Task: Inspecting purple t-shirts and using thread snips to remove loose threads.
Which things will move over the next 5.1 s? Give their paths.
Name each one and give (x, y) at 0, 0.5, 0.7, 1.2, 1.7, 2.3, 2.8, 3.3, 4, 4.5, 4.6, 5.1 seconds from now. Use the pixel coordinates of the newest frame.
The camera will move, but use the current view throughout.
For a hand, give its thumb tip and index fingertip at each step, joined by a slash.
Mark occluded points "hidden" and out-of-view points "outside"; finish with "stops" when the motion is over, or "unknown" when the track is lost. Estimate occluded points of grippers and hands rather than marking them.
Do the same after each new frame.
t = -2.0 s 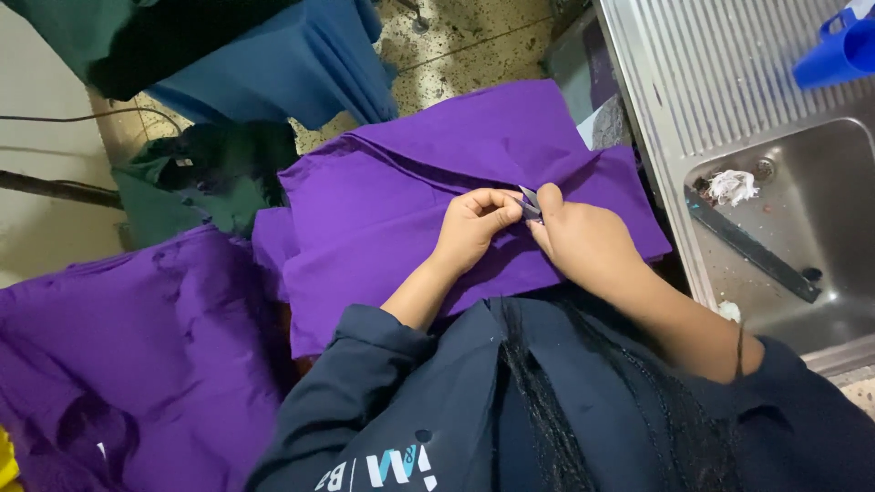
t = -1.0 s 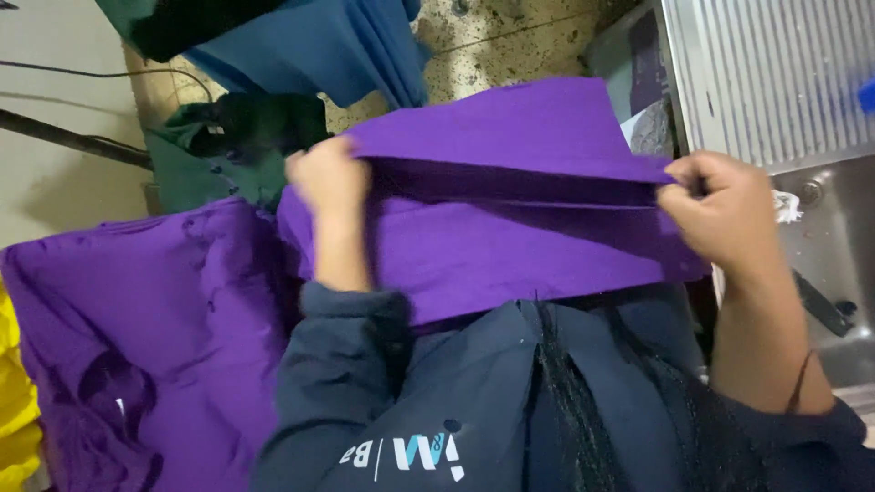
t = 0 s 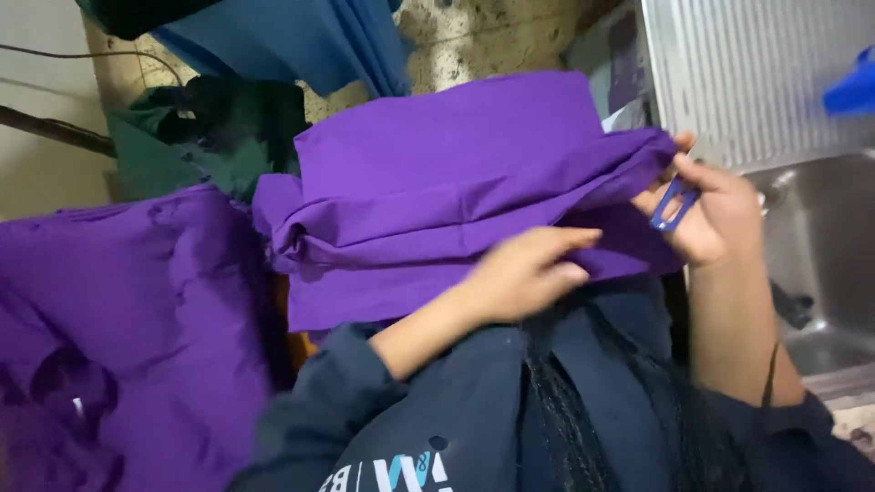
purple t-shirt: (465, 219) (476, 212) (472, 217) (505, 205) (480, 209) (478, 212) (479, 209) stops
blue-handled thread snips: (678, 195) (706, 239) (667, 249) (707, 221) (653, 218) (639, 220) (627, 219) (614, 225) (611, 226) (612, 229) (612, 224) (598, 225)
left hand: (571, 266)/(579, 228) (574, 207)/(574, 186) (614, 216)/(625, 203) (619, 209)/(624, 200) (593, 202)/(607, 198) (593, 211)/(602, 198) (609, 216)/(616, 207) (606, 231)/(614, 229) (596, 227)/(597, 222) (595, 228)/(602, 214) (592, 228)/(598, 215) (600, 234)/(606, 222)
right hand: (675, 162)/(683, 142) (692, 204)/(695, 187) (662, 217)/(662, 204) (690, 239)/(684, 200) (636, 224)/(631, 214) (622, 226)/(623, 220) (615, 226)/(622, 214) (600, 229)/(604, 219) (603, 231)/(606, 228) (601, 234)/(607, 231) (603, 232)/(606, 228) (590, 230)/(589, 222)

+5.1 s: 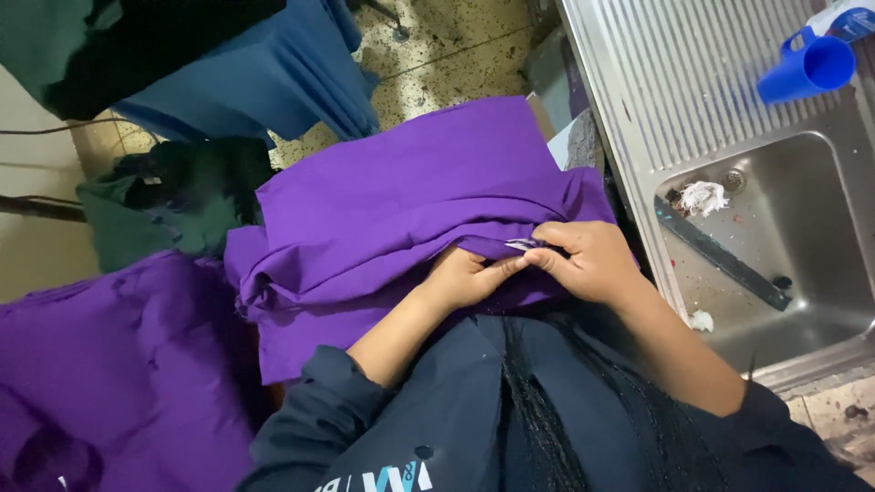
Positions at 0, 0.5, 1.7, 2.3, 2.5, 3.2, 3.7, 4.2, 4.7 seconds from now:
purple t-shirt: (418, 239) (419, 246) (423, 249) (414, 256) (416, 251) (405, 256) (403, 258) (401, 255) (394, 257)
blue-handled thread snips: (533, 246) (514, 257) (504, 254) (472, 261) (468, 262) (447, 271) (428, 277) (407, 276) (400, 281)
left hand: (533, 256)/(539, 243) (519, 280)/(513, 272) (497, 271)/(501, 271) (466, 279)/(471, 258) (435, 271)/(433, 253) (431, 281)/(433, 261) (433, 288)/(437, 263) (396, 280)/(395, 257) (381, 291)/(382, 274)
right hand: (526, 252)/(527, 243) (511, 261)/(506, 257) (495, 265)/(498, 257) (466, 266)/(470, 266) (460, 268)/(464, 266) (441, 282)/(449, 271) (421, 288)/(430, 274) (401, 282)/(412, 283) (395, 290)/(413, 279)

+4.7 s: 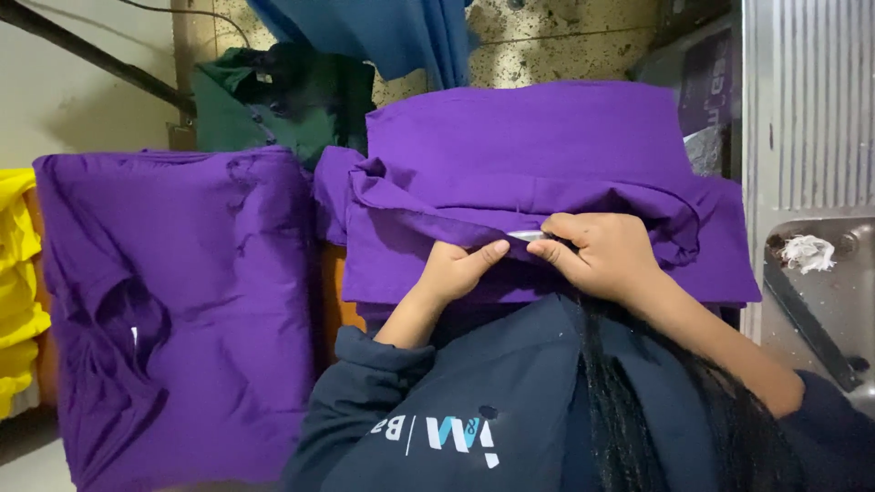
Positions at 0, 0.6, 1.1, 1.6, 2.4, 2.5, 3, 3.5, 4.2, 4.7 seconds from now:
purple t-shirt: (533, 212) (529, 212) (521, 211) (517, 215) (504, 212) (510, 213) (498, 222) stops
blue-handled thread snips: (536, 236) (522, 241) (500, 239) (482, 239) (443, 238) (443, 244) (451, 262) (457, 255) (451, 250) (441, 249)
left hand: (505, 242)/(510, 225) (517, 255)/(520, 233) (477, 245)/(476, 220) (472, 249)/(475, 240) (438, 253)/(439, 227) (392, 227)/(412, 216) (336, 244)/(354, 233) (405, 248)/(401, 225) (423, 258)/(424, 246) (434, 259)/(436, 245)
right hand: (531, 244)/(546, 239) (510, 250)/(525, 238) (491, 243)/(499, 244) (473, 245)/(486, 236) (438, 245)/(443, 247) (438, 251)/(440, 254) (449, 269)/(447, 271) (451, 262)/(453, 263) (443, 261)/(451, 251) (433, 257)/(444, 247)

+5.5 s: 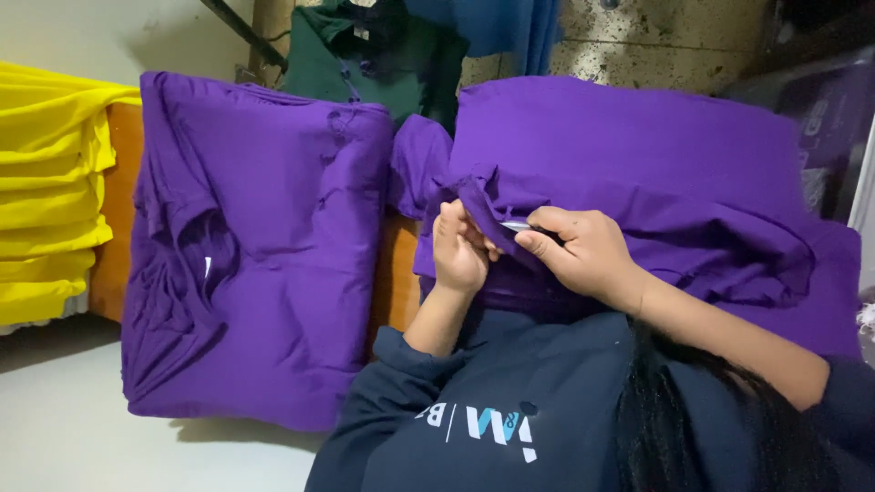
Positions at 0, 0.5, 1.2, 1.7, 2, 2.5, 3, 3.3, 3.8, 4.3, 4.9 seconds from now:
purple t-shirt: (626, 230) (627, 228) (634, 229) (633, 228) (633, 229) (638, 228) stops
blue-handled thread snips: (530, 228) (542, 229) (547, 222) (555, 220) (555, 216) (557, 216) (556, 214) (562, 232) (579, 251) (564, 231) (555, 241)
left hand: (452, 199)/(489, 234) (494, 214)/(492, 238) (513, 220)/(524, 218) (514, 223)/(524, 219) (534, 223)/(544, 219) (548, 228)/(552, 221) (552, 237)/(551, 236) (543, 256)/(528, 243) (539, 261)/(524, 237) (527, 253)/(517, 243) (539, 260)/(530, 256)
right hand: (519, 231)/(528, 235) (530, 232)/(536, 236) (534, 230)/(542, 217) (543, 227)/(548, 221) (542, 225)/(547, 220) (545, 222)/(550, 215) (545, 218)/(548, 222) (546, 239)/(556, 198) (554, 246)/(551, 248) (555, 251)/(560, 218) (556, 253)/(565, 232)

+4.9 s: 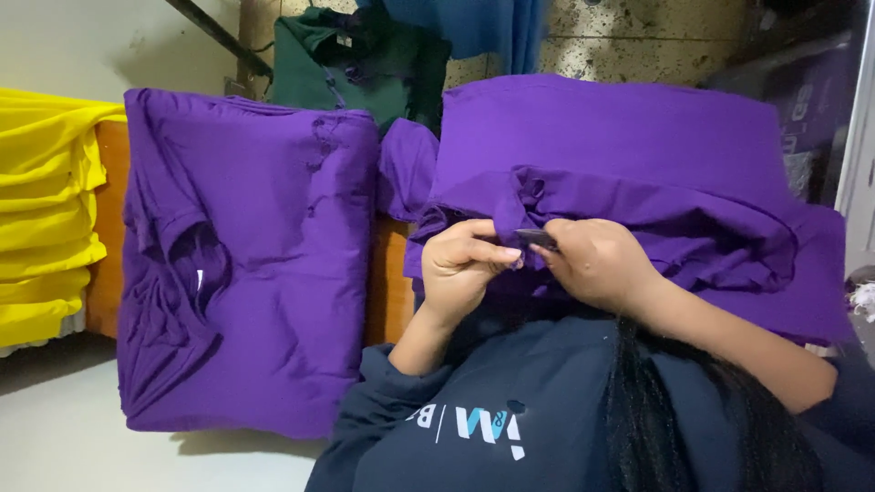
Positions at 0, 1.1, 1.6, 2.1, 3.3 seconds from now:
blue-handled thread snips: (540, 238) (533, 239) (540, 237) (557, 246) (561, 211)
left hand: (523, 258)/(514, 254) (479, 226)/(474, 223) (510, 240)/(490, 226) (506, 237)/(516, 240) (549, 240)/(531, 216)
right hand: (541, 249)/(550, 228) (538, 257)/(545, 232) (542, 256)/(550, 234) (534, 252)/(542, 221) (547, 224)/(542, 231)

